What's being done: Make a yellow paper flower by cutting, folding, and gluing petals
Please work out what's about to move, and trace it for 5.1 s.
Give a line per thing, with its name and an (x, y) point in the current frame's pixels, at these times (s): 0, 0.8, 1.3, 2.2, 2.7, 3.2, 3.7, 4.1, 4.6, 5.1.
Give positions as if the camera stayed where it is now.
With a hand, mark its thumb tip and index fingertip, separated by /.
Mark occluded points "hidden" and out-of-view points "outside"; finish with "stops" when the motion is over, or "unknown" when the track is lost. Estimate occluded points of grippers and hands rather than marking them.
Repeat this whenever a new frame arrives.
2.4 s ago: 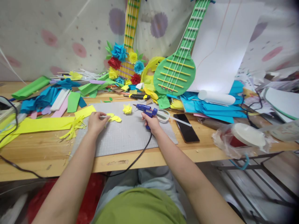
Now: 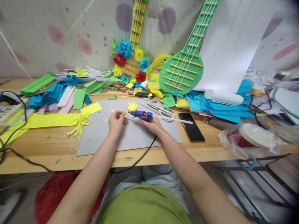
blue hot glue gun: (143, 115) (143, 115) (147, 111) (154, 108) stops
yellow paper petal: (126, 113) (126, 114) (126, 115) (124, 105) (128, 106) (129, 107) (129, 106) hidden hidden hidden
left hand: (125, 113)/(123, 113) (126, 114)/(125, 114) (125, 115)/(121, 114) (125, 106)/(122, 106) (131, 108)/(126, 105) (130, 108)/(125, 105) (130, 104)/(125, 104) (134, 108)/(129, 104) stops
right hand: (139, 120)/(140, 119) (140, 119)/(140, 118) (143, 115)/(144, 118) (149, 110)/(151, 115) stops

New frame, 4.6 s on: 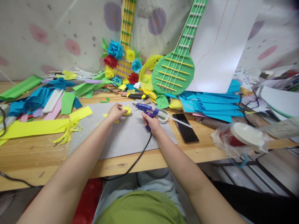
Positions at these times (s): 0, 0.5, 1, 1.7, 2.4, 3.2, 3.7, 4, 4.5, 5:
blue hot glue gun: (148, 110) (147, 110) (147, 110) (147, 110) (148, 110) (147, 110) (146, 112) (138, 117) (135, 119) (135, 119)
yellow paper petal: hidden hidden hidden hidden (110, 118) (109, 116) (108, 113) (117, 116) stops
left hand: (128, 111)/(122, 108) (128, 112)/(122, 108) (133, 113)/(121, 101) (111, 106)/(111, 101) (109, 118)/(111, 117) (110, 118)/(111, 119) (106, 113)/(107, 115) (117, 115)/(116, 117) stops
right hand: (142, 113)/(144, 118) (142, 113)/(144, 118) (142, 113)/(144, 118) (142, 113)/(143, 116) (142, 113)/(143, 116) (142, 113)/(142, 116) (140, 115)/(141, 118) (135, 121)/(136, 122) (133, 124)/(133, 123) (133, 124)/(133, 122)

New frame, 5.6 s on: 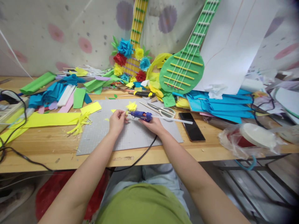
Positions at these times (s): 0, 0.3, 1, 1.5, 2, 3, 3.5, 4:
blue hot glue gun: (142, 116) (142, 116) (142, 115) (142, 115) (153, 108) stops
yellow paper petal: (127, 113) (127, 113) (128, 114) (128, 114) (128, 112) (127, 106) stops
left hand: (125, 113)/(125, 113) (126, 113)/(125, 114) (127, 114)/(126, 114) (128, 114)/(127, 115) (128, 112)/(125, 114) (127, 109)/(124, 109) (130, 109)/(123, 106) (130, 111)/(124, 107)
right hand: (140, 120)/(140, 119) (140, 120)/(140, 118) (140, 120)/(140, 118) (140, 120)/(140, 118) (147, 111)/(149, 115) stops

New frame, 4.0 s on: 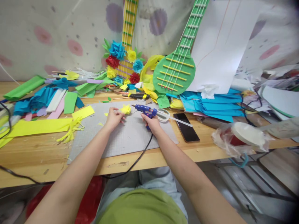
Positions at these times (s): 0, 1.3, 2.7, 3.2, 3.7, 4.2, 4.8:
left hand: (124, 114)/(118, 110) (124, 112)/(119, 107) (125, 109)/(119, 103) (127, 110)/(120, 104) (131, 113)/(124, 100) (120, 111)/(120, 98) (113, 119)/(112, 118)

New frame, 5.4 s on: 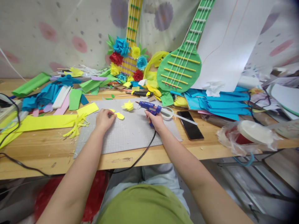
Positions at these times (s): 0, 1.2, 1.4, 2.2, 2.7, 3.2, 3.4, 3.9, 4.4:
blue hot glue gun: (150, 108) (148, 109) (142, 113) (140, 115) (140, 115) (140, 114) (140, 115) (149, 108) (150, 108)
yellow paper petal: (113, 113) (117, 111) (122, 111) (124, 113) (124, 112) (124, 113) (124, 113) (124, 114) (120, 113)
left hand: (116, 115)/(113, 115) (116, 111)/(111, 108) (123, 113)/(118, 110) (124, 114)/(118, 112) (125, 114)/(119, 112) (126, 115)/(121, 113) (126, 116)/(121, 113) (125, 114)/(119, 115) (125, 115)/(121, 111)
right hand: (145, 111)/(147, 114) (143, 113)/(145, 115) (140, 117)/(141, 117) (138, 119)/(138, 118) (138, 120)/(138, 117) (138, 120)/(138, 118) (138, 120)/(138, 118) (144, 112)/(146, 115) (145, 111)/(147, 115)

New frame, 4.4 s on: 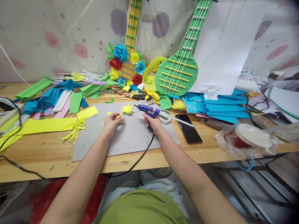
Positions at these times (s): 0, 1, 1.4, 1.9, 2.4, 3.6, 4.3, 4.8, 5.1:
yellow paper petal: (119, 116) (116, 116) (120, 113) (123, 110) (124, 110) (124, 112) (125, 109) hidden hidden
left hand: (124, 118)/(120, 115) (120, 117)/(117, 115) (122, 113)/(119, 115) (125, 112)/(124, 112) (125, 111)/(125, 112) (125, 108)/(116, 105) (128, 111)/(118, 105) (133, 113)/(125, 101) (128, 114)/(133, 100)

